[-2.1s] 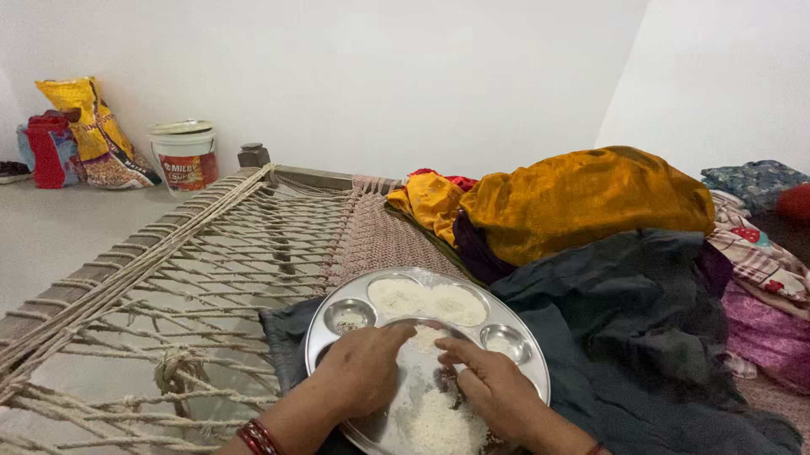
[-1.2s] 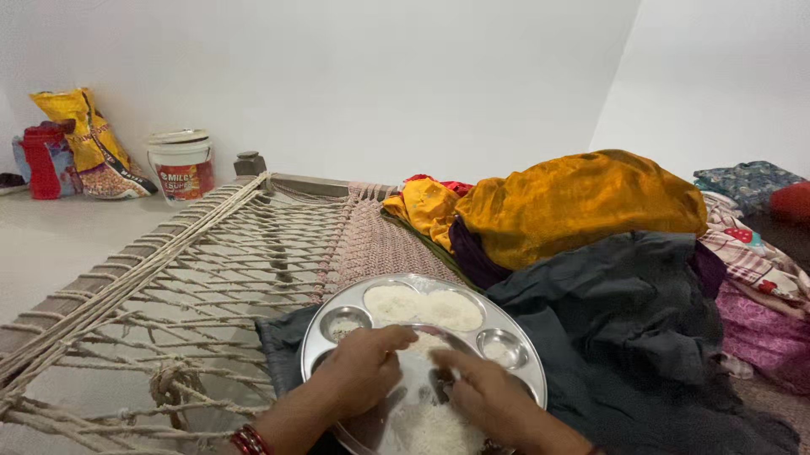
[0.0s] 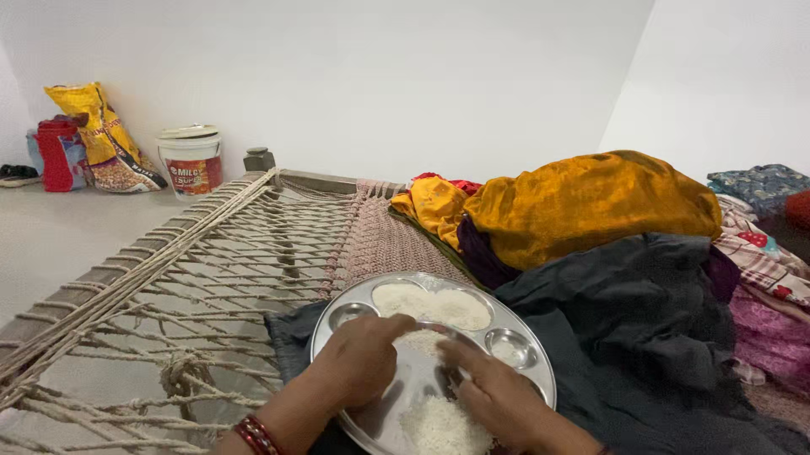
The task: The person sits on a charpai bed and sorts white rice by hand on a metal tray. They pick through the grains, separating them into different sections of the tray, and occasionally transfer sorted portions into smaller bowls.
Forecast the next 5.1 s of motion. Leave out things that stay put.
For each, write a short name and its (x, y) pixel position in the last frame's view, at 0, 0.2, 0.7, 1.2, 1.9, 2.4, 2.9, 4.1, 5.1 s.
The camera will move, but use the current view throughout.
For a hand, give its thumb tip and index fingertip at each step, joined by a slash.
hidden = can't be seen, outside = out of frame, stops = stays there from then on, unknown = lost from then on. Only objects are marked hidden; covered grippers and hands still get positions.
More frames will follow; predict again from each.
left hand: (389, 351)/(411, 326) (392, 363)/(414, 335) (391, 367)/(410, 338) (435, 386)/(447, 350) (414, 384)/(428, 360) (413, 377)/(427, 365) (396, 354)/(413, 333) (386, 362)/(396, 347) (396, 375)/(395, 375)
right hand: (469, 389)/(440, 346) (474, 378)/(439, 333) (471, 379)/(441, 355) (477, 373)/(451, 334) (456, 374)/(438, 325) (470, 388)/(443, 340) (468, 387)/(440, 339) (471, 382)/(437, 358) (468, 382)/(440, 359)

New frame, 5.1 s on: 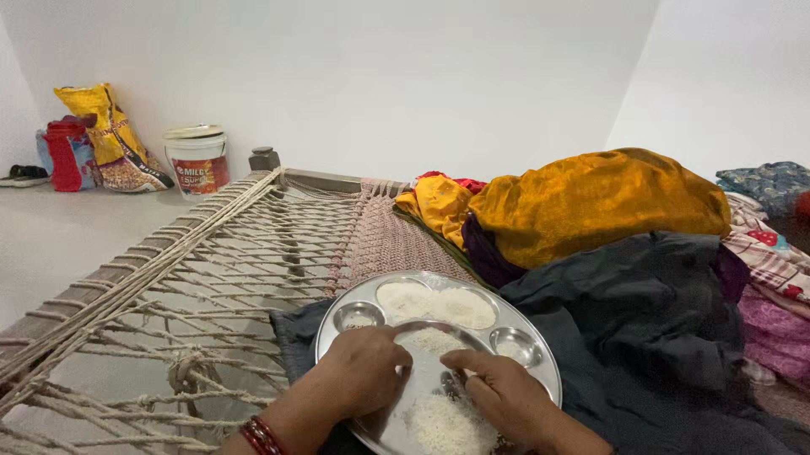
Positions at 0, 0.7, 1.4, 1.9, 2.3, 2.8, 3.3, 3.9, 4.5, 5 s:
left hand: (402, 375)/(401, 375) (404, 383)/(424, 361) (424, 390)/(441, 382) (440, 398)/(461, 397) (407, 384)/(415, 378) (407, 390)/(416, 383) (413, 378)/(432, 352) (405, 373)/(414, 356) (412, 381)/(424, 373) (399, 367)/(409, 353)
right hand: (474, 382)/(446, 359) (479, 369)/(454, 343) (486, 359)/(463, 339) (468, 358)/(451, 328) (463, 395)/(433, 342) (475, 376)/(455, 322) (473, 387)/(441, 326) (466, 388)/(438, 337) (475, 393)/(443, 327) (478, 384)/(443, 335)

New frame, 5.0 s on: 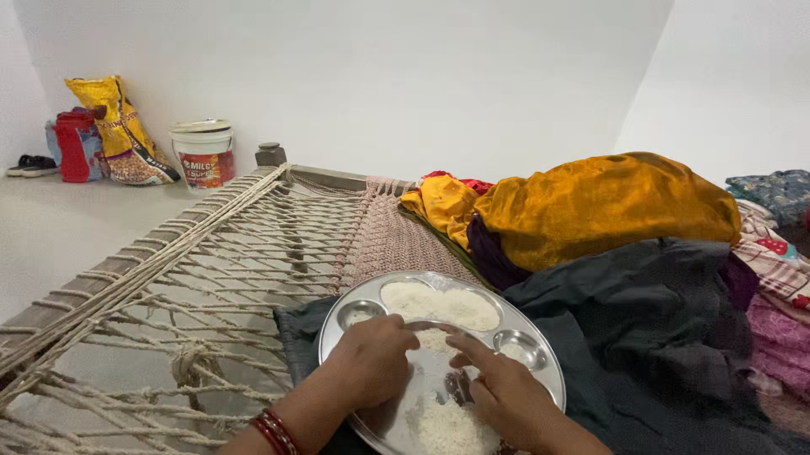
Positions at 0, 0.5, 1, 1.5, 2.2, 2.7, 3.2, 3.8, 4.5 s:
left hand: (403, 365)/(413, 352) (423, 376)/(435, 362) (416, 378)/(423, 381) (421, 375)/(425, 373) (415, 361)/(396, 328) (384, 325)/(383, 319) (409, 383)/(436, 384) (388, 370)/(382, 368) (443, 402)/(467, 398)
right hand: (481, 385)/(447, 334) (478, 377)/(456, 359) (472, 392)/(452, 377) (469, 405)/(446, 371) (466, 398)/(446, 370) (477, 376)/(462, 355) (477, 390)/(452, 381) (489, 359)/(476, 354) (483, 368)/(454, 330)

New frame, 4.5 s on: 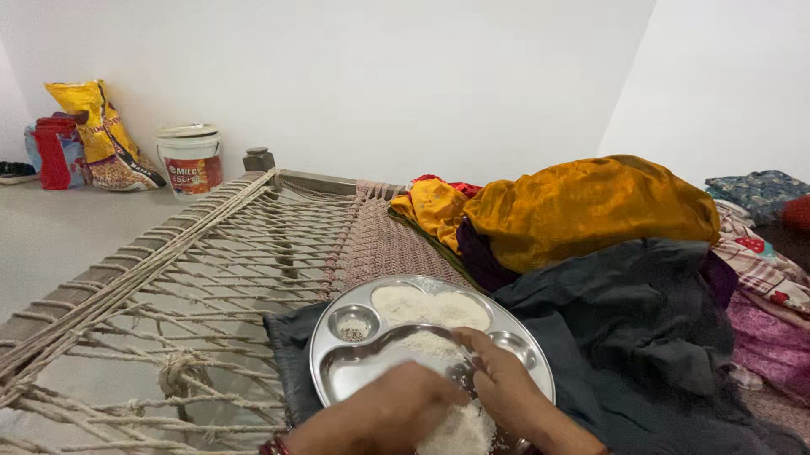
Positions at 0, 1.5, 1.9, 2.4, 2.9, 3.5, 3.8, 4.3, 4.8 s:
left hand: (439, 405)/(462, 400) (411, 389)/(414, 380) (392, 359)/(403, 351) (423, 385)/(432, 376) (433, 425)/(473, 425) (399, 350)/(414, 336) (411, 388)/(431, 363) (410, 402)/(413, 393) (396, 374)/(395, 369)
right hand: (478, 371)/(450, 332) (491, 370)/(469, 364) (484, 393)/(456, 365) (485, 361)/(467, 350) (485, 376)/(459, 340) (489, 372)/(470, 325) (489, 382)/(458, 349) (484, 373)/(456, 355) (485, 386)/(456, 377)

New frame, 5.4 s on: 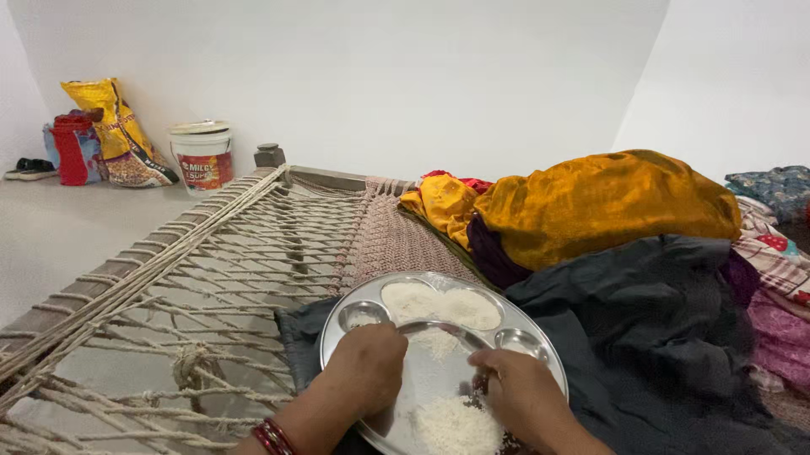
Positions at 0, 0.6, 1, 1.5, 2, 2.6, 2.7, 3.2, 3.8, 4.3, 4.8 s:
white rice grains: (456, 423) (462, 425) (460, 422) (447, 425) (446, 425) (443, 425) (443, 426) (441, 426) stops
left hand: (395, 362)/(394, 358) (414, 382)/(407, 384) (399, 385)/(402, 364) (382, 342)/(392, 328) (400, 364)/(395, 360) (395, 358)/(397, 345) (394, 360)/(391, 363) (399, 364)/(398, 367) (398, 370)/(392, 369) (383, 344)/(383, 339) (397, 364)/(400, 365)
right hand: (497, 381)/(475, 363) (505, 363)/(481, 350) (499, 369)/(475, 352) (468, 400)/(444, 388) (467, 392)/(446, 374) (464, 393)/(447, 374) (464, 394)/(447, 374) (469, 403)/(439, 367) (454, 406)/(437, 393) (457, 408)/(438, 389) (458, 408)/(435, 385)

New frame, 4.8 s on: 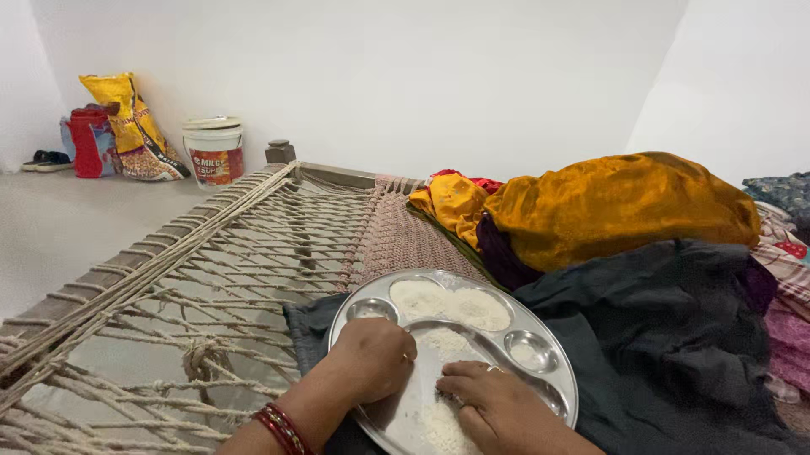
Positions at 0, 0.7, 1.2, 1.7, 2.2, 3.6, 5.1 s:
white rice grains: (443, 426) (443, 426) (452, 424) (464, 422) (463, 425) stops
left hand: (404, 363)/(408, 364) (398, 346)/(392, 336) (391, 339)/(395, 331) (427, 376)/(425, 378) (433, 389)/(433, 387) (416, 376)/(414, 366) (406, 348)/(415, 339)
right hand: (466, 408)/(442, 384) (466, 409)/(443, 387) (478, 387)/(461, 367) (493, 379)/(469, 355) (494, 385)/(475, 324) (483, 387)/(461, 360) (482, 394)/(460, 362)

